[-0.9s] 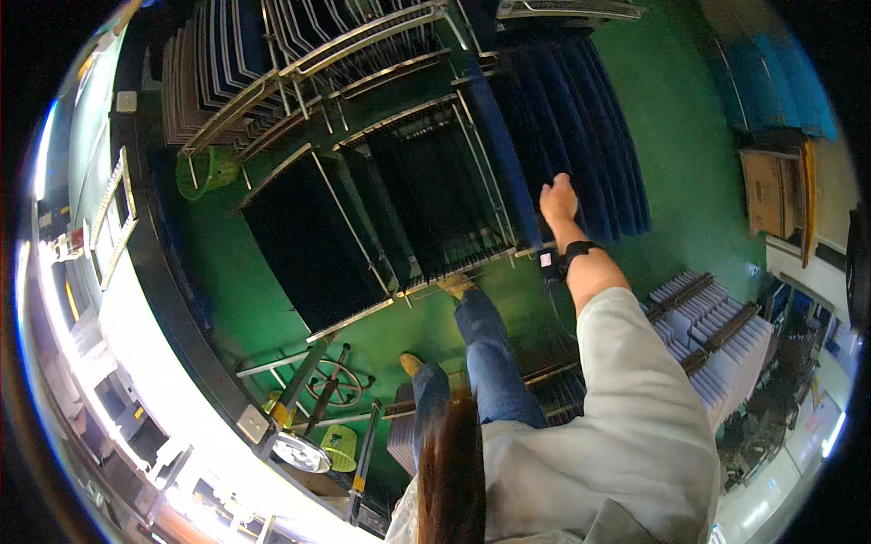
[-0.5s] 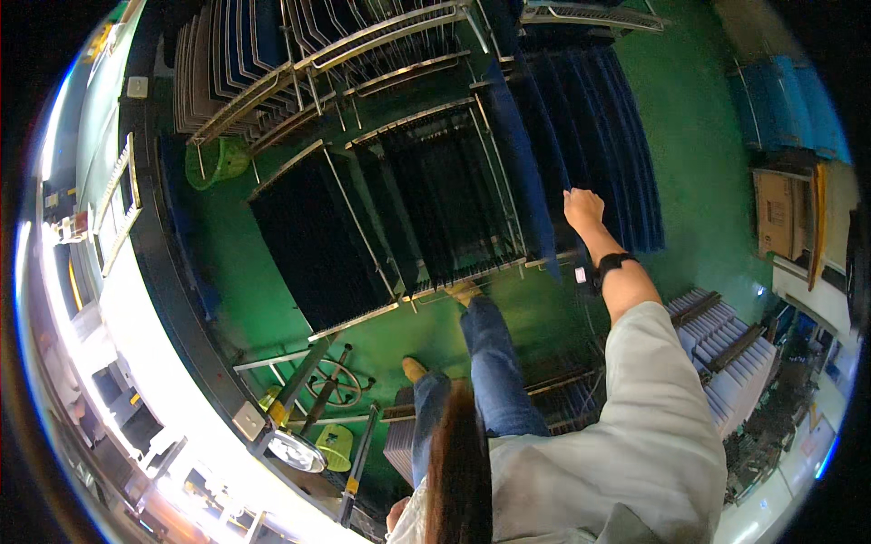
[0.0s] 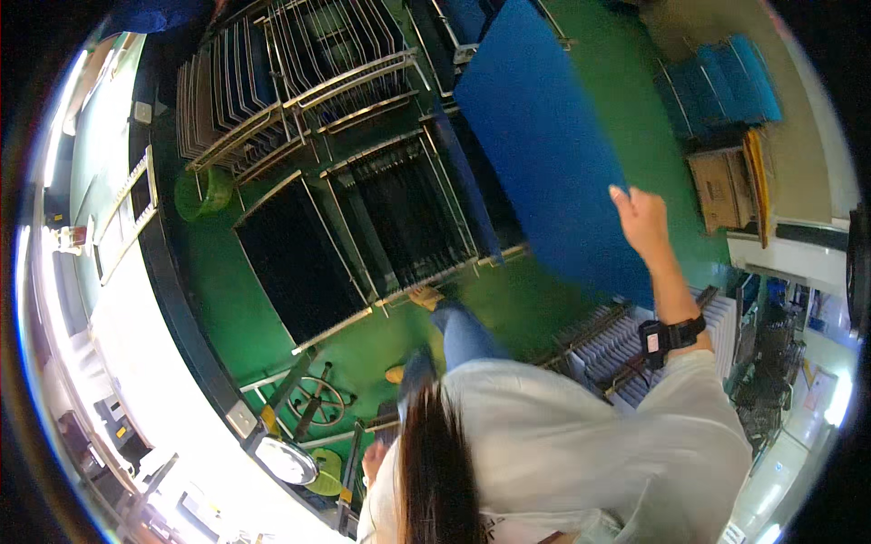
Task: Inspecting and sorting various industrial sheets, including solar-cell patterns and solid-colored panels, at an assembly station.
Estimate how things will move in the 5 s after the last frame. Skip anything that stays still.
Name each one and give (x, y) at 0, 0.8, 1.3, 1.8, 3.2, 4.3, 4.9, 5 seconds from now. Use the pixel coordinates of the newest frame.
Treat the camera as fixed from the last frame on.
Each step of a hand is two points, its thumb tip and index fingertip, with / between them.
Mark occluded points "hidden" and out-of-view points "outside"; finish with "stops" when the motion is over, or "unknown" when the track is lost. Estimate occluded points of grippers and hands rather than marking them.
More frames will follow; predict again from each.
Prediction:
large blue panel: (551, 156) (186, 257) (230, 477) (270, 478) (234, 508) (235, 511) (255, 463) (252, 461)
left hand: (383, 449)/(383, 451) (331, 451)/(327, 443) (337, 529)/(331, 507) (349, 507)/(353, 502) outside outside (314, 523)/(327, 511) (310, 520)/(325, 509)
right hand: (608, 190)/(625, 210) (253, 251)/(237, 242) (271, 456)/(257, 448) (299, 454)/(301, 452) (173, 409)/(185, 412) (157, 410)/(163, 405) (193, 380)/(202, 372) (190, 378)/(198, 369)

